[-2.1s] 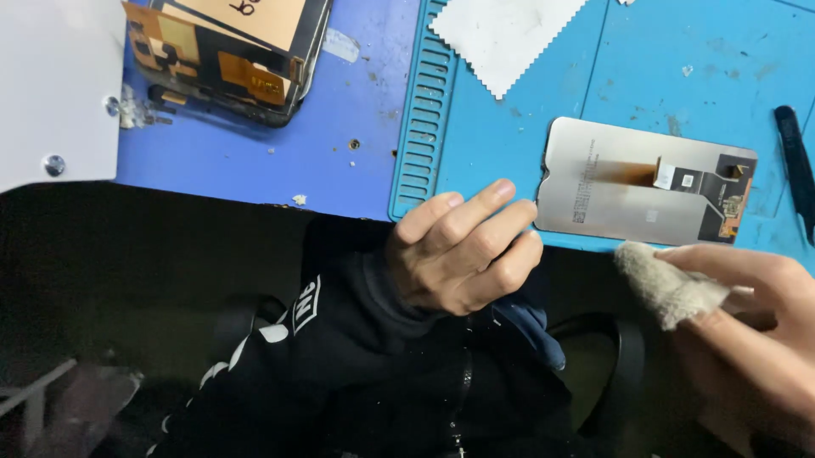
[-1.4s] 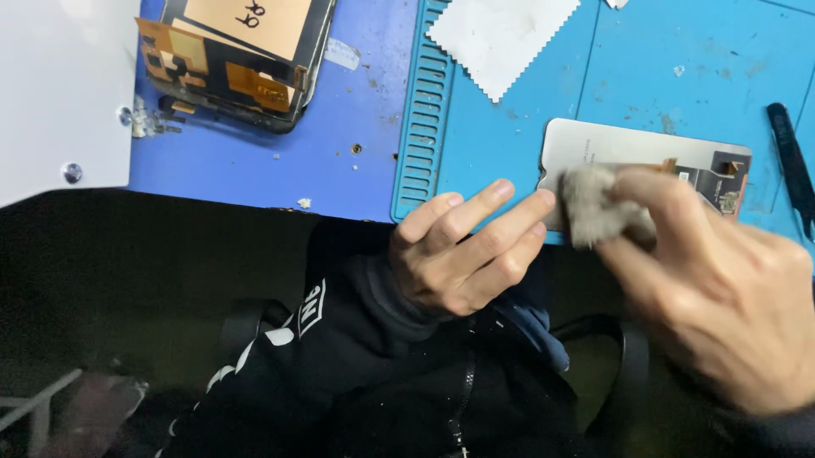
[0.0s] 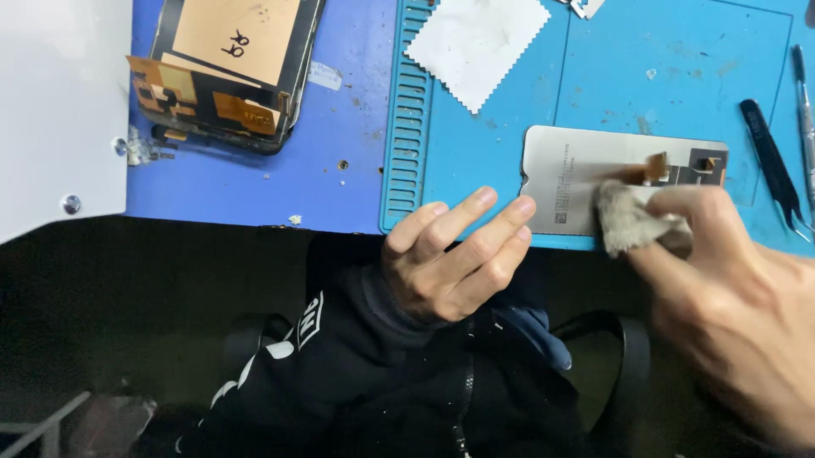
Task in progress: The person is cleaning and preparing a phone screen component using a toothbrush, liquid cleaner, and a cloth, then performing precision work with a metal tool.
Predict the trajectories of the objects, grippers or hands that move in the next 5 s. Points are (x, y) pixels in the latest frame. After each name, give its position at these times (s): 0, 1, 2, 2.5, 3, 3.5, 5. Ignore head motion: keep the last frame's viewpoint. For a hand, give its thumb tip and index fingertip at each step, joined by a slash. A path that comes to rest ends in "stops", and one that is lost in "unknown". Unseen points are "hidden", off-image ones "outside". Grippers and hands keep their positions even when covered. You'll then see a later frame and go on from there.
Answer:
phone screen panel with flex cable: (624, 184) (624, 188) (629, 185) (634, 185) (648, 186) (647, 188) (648, 176)
grey cleaning rag: (634, 220) (658, 198) (651, 208) (648, 225) (571, 244) (675, 215) (699, 230)
right hand: (672, 276)/(622, 216) (682, 246)/(651, 215) (673, 251)/(652, 226) (658, 272)/(645, 248) (621, 292)/(598, 260) (680, 272)/(650, 219) (680, 265)/(666, 224)

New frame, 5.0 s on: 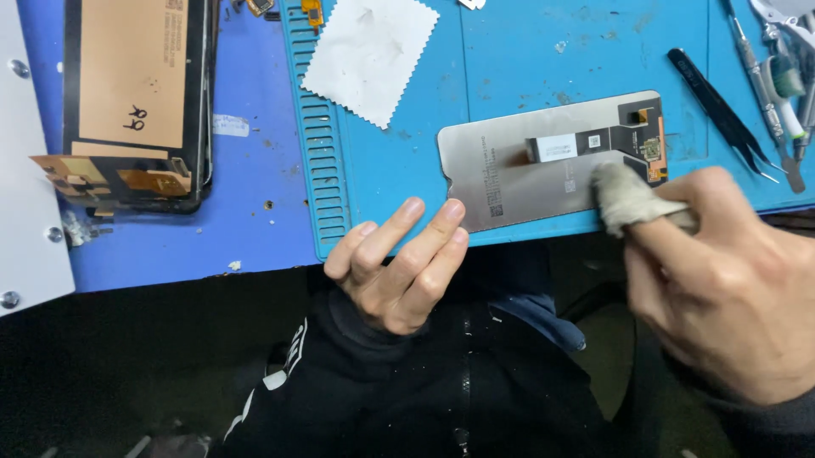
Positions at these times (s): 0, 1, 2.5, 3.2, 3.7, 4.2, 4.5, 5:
phone screen panel with flex cable: (554, 162) (547, 165) (538, 171) (529, 170) (528, 173) (532, 175) stops
grey cleaning rag: (633, 200) (605, 188) (670, 154) (529, 185) (552, 180) (532, 191) (520, 194) (589, 254)
left hand: (449, 241)/(459, 236) (448, 242)/(456, 239) (444, 255)/(451, 248) (447, 251)/(464, 225) (457, 230)/(478, 191) (469, 233)/(478, 214) (470, 237)/(475, 223) (465, 241)/(463, 252)
right hand: (624, 237)/(598, 200) (629, 223)/(605, 192) (675, 205)/(670, 199) (541, 220)/(523, 200) (569, 216)/(555, 187) (548, 229)/(514, 189) (530, 231)/(529, 220) (588, 282)/(564, 249)

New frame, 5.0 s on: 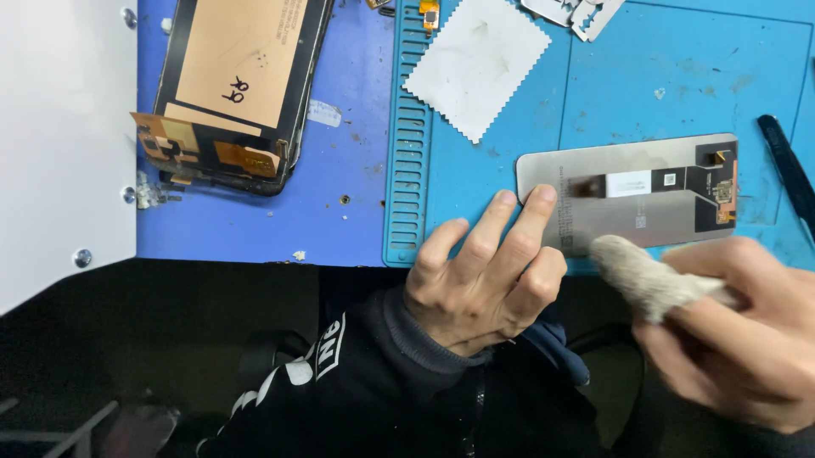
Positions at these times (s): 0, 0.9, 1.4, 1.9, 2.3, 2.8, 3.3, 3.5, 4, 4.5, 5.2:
grey cleaning rag: (649, 279) (589, 201) (733, 266) (690, 199) (622, 282) (707, 179) (672, 196) (689, 194) (646, 193) (669, 176) (637, 176)
left hand: (539, 246)/(538, 256) (544, 243)/(564, 218) (553, 239)/(573, 224) (541, 234)/(588, 198) (544, 240)/(588, 201) (543, 236)/(574, 215) (531, 232)/(568, 199) (534, 235)/(565, 202) (536, 239)/(567, 205) (537, 238)/(567, 206) (537, 243)/(571, 215)
right hand: (642, 307)/(625, 270) (596, 252)/(614, 241) (700, 283)/(689, 233) (675, 239)/(678, 220) (623, 307)/(627, 277) (680, 208)/(676, 163) (677, 238)/(662, 199) (677, 232)/(682, 233) (642, 230)/(647, 226) (653, 214)/(660, 211) (640, 218)/(656, 173)

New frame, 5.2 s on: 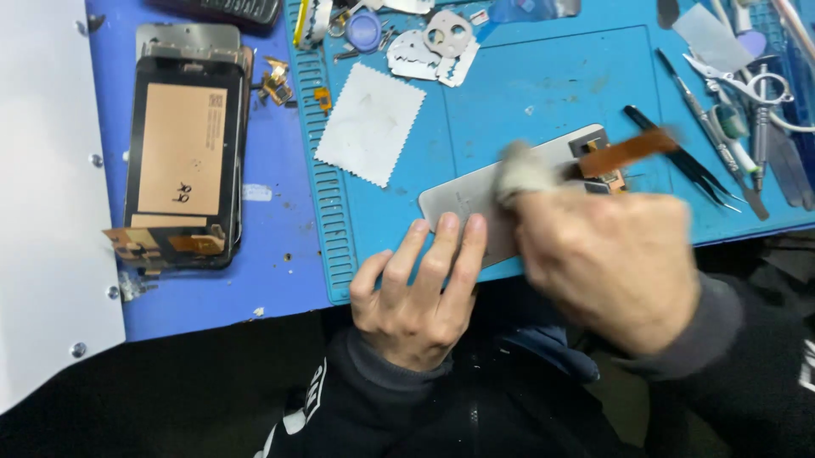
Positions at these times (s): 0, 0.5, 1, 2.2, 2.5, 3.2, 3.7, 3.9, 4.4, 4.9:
phone screen panel with flex cable: (522, 200) (535, 198) (540, 200) (532, 200) (525, 205) (509, 215) (504, 213) (504, 213) (501, 211) (503, 218)
grey cleaning rag: (525, 177) (532, 256) (588, 261) (671, 217) (654, 216) (649, 182) (638, 168) (623, 168) (650, 175) (548, 178)
left hand: (454, 251)/(473, 222) (451, 268)/(482, 221) (454, 269)/(483, 225) (447, 269)/(478, 224) (448, 264)/(482, 226) (460, 243)/(470, 225) (458, 241)/(469, 221) (455, 242)/(467, 221) stops
right hand: (538, 211)/(539, 171) (554, 271)/(534, 231) (608, 276)/(584, 226) (660, 247)/(666, 240) (654, 243)/(656, 231) (667, 202)/(625, 169) (660, 183)/(611, 165) (651, 193)/(604, 175) (683, 198)/(636, 175) (601, 192)/(555, 183)

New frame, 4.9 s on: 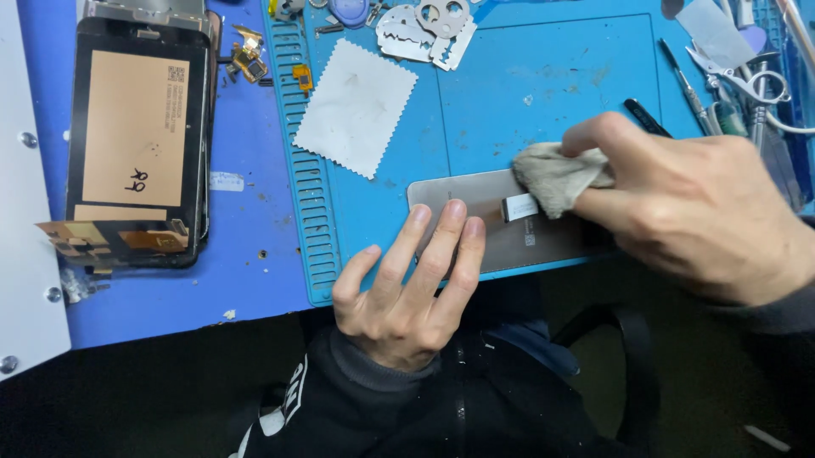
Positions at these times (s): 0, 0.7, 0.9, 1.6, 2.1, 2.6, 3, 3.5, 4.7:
grey cleaning rag: (558, 177) (581, 179) (598, 159) (624, 211) (623, 213) (623, 239) (591, 196) (588, 208) (675, 214)
right hand: (612, 194)/(565, 182) (644, 220)/(574, 179) (644, 199)/(616, 173) (649, 253)/(621, 226) (643, 250)/(623, 229) (644, 270)/(613, 239) (621, 235)/(600, 221) (608, 239)/(594, 229) (621, 261)/(601, 237)

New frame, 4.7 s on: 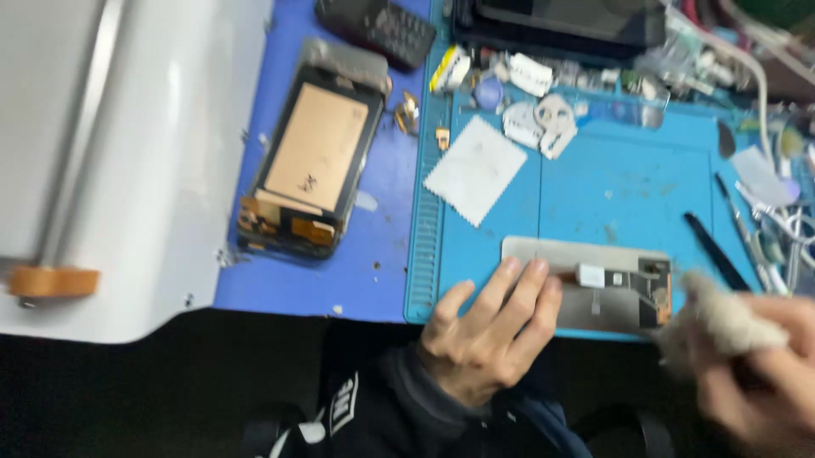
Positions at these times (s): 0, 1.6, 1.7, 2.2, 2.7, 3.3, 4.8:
phone screen panel with flex cable: (587, 288) (757, 300) (757, 300) (757, 300) (757, 300) (757, 300) (623, 246)
grey cleaning rag: (719, 326) outside outside outside outside outside hidden
metal spatula tool: (749, 244) (749, 244) (749, 244) (749, 244) (749, 244) (749, 244) (724, 266)
left hand: (538, 307)/(551, 281) (559, 295)/(573, 240) (563, 296)/(579, 237) (643, 375)/(705, 367) (646, 348)/(652, 277) (686, 378)/(621, 254) (657, 312)/(606, 252)
right hand: (669, 361)/(650, 334) outside outside outside outside outside (724, 286)/(740, 296)

